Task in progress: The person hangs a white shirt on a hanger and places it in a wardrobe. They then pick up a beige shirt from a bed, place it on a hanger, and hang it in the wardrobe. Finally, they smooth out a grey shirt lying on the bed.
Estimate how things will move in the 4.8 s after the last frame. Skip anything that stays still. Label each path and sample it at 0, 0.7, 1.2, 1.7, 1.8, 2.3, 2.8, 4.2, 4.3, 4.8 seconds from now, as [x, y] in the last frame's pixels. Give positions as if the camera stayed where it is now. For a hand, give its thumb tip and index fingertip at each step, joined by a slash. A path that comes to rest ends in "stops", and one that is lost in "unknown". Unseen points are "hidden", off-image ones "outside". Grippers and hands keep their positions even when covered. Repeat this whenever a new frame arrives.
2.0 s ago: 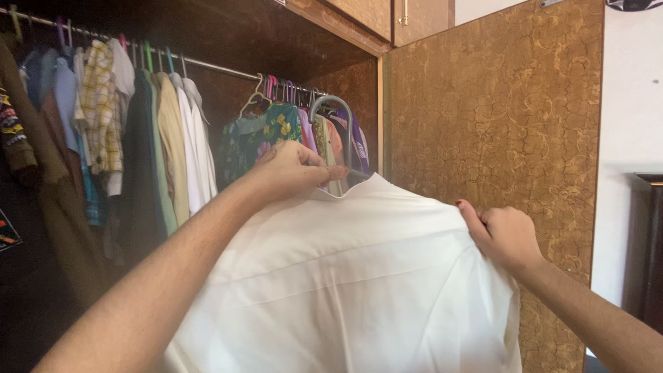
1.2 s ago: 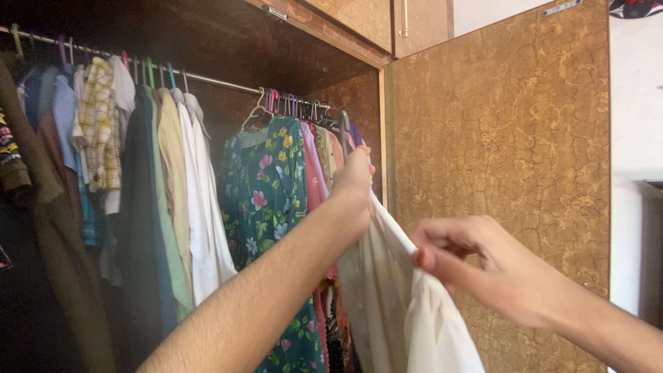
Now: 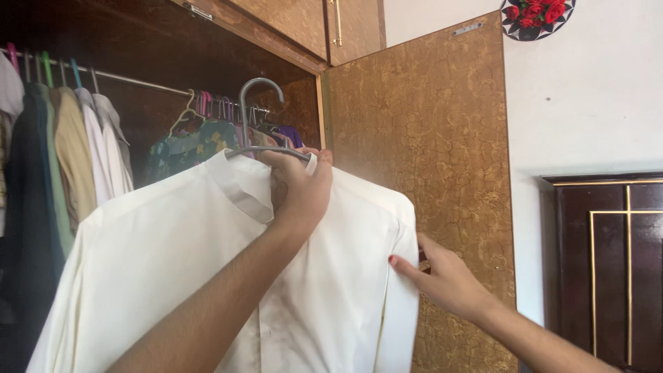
white long-sleeved shirt: [280, 280] [270, 276] [330, 301] [289, 271] [362, 294] [365, 313] [368, 328] [331, 312] [329, 311] [339, 303]
grey plastic hanger: [254, 145] [212, 143] [287, 209] [312, 206] [333, 201] [349, 243] [403, 239] [321, 235] [315, 240] [319, 211]
left hand: [322, 161]/[291, 154] [285, 149]/[267, 146] [337, 209]/[338, 214] [368, 225]/[355, 214] [350, 242]/[346, 225] [327, 250]/[325, 217] [349, 241]/[339, 199] [290, 251]/[284, 243] [283, 258]/[280, 247] [288, 230]/[283, 223]
right hand: [395, 250]/[402, 239] [426, 219]/[429, 219] [337, 243]/[324, 232] [344, 209]/[326, 222] [351, 197]/[339, 218] [347, 223]/[339, 244] [389, 195]/[380, 252] [332, 252]/[355, 253] [326, 259]/[341, 253] [331, 229]/[339, 211]

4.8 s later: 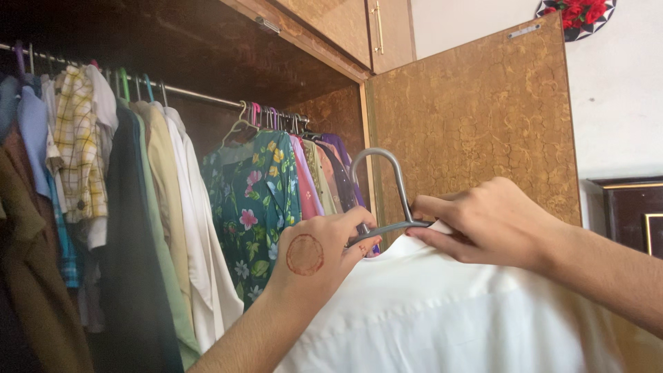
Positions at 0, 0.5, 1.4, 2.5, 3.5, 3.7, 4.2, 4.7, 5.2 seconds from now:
white long-sleeved shirt: [435, 316] [367, 250] [279, 184] [272, 172] stops
grey plastic hanger: [402, 221] [360, 186] [253, 133] [228, 133] [227, 141] stops
left hand: [375, 241]/[367, 233] [324, 214]/[320, 203] [243, 137]/[237, 159] [226, 148]/[224, 149] [225, 151]/[221, 146] stops
right hand: [415, 239]/[417, 220] [364, 195]/[368, 183] [265, 138]/[263, 127] [229, 149]/[234, 142] [225, 151]/[237, 150] stops

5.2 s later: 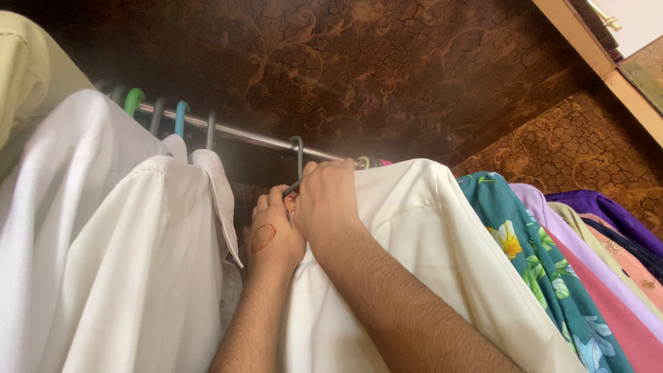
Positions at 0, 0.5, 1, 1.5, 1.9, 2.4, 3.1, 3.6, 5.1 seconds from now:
white long-sleeved shirt: [414, 259] [415, 259] [415, 258] [416, 256] [419, 262] [420, 255] [428, 260] [435, 269] [385, 306]
right hand: [289, 199]/[325, 189] [291, 200]/[325, 190] [291, 200]/[325, 191] [295, 197]/[325, 192] [296, 197]/[323, 188] [308, 198]/[326, 191] [305, 202]/[327, 194] [304, 207]/[329, 195] [283, 223]/[309, 194]

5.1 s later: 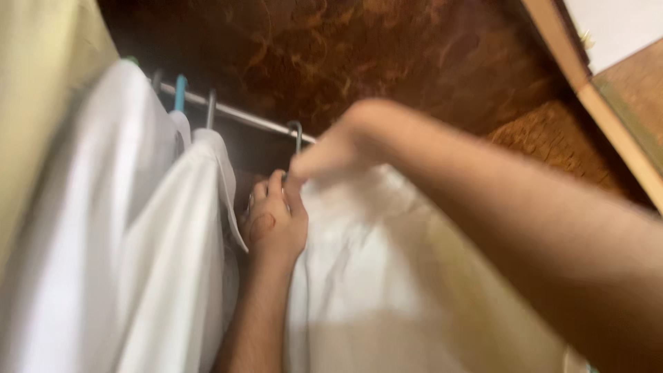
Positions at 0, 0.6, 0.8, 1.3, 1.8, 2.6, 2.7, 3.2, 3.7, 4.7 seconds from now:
white long-sleeved shirt: [383, 280] [215, 244] [192, 226] [105, 178] [47, 200] [81, 228] [89, 231] [139, 261] [194, 317] outside
grey plastic hanger: [296, 147] [283, 132] [278, 126] [267, 113] [225, 107] [256, 89] [262, 86] [331, 35] stops
left hand: [292, 186]/[279, 174] [334, 143]/[318, 148] [347, 114]/[312, 124] [165, 49]/[144, 38] [108, 35]/outside [98, 78]/[27, 6] [101, 82]/[31, 2] [175, 119]/[131, 33] [139, 300]/outside unknown
right hand: [288, 196]/[310, 171] [265, 77]/[271, 118] [283, 86]/[271, 113] [216, 111]/[230, 128] [160, 109]/[197, 121] [172, 129]/[212, 124] [172, 136]/[213, 130] [204, 196]/[220, 179] [230, 269]/[256, 238] outside

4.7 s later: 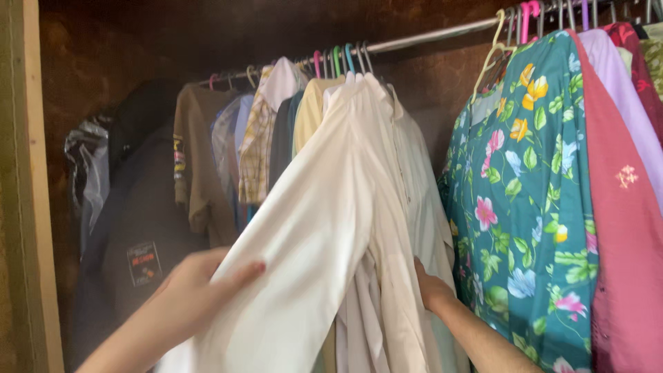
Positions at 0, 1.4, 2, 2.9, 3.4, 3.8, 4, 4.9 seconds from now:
white long-sleeved shirt: [347, 228] outside outside outside outside outside outside outside
left hand: [258, 266]/[252, 275] outside outside outside outside outside outside outside
right hand: [418, 289]/[417, 256] [341, 282]/[355, 222] outside outside outside outside outside outside

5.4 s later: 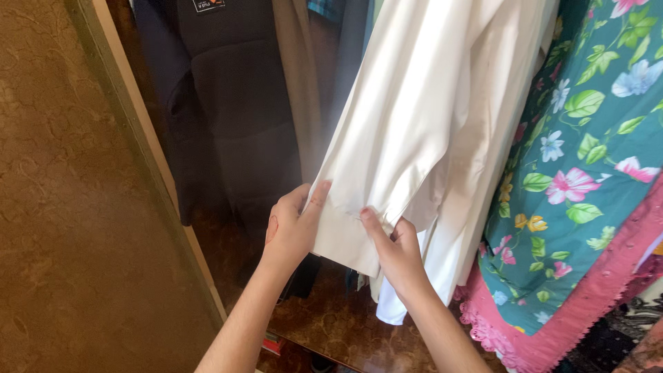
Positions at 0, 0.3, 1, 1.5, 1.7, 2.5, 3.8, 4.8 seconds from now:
white long-sleeved shirt: [425, 130] [413, 137] [412, 113] [396, 136] [370, 142] [408, 271] hidden hidden
left hand: [327, 184]/[328, 210] [314, 191]/[311, 216] [294, 186]/[295, 210] [260, 251]/[278, 291] [195, 296]/[224, 331] outside unknown
right hand: [363, 213]/[363, 235] [351, 215]/[349, 228] [348, 225]/[341, 235] [330, 301]/[325, 303] [291, 355]/[294, 345] unknown

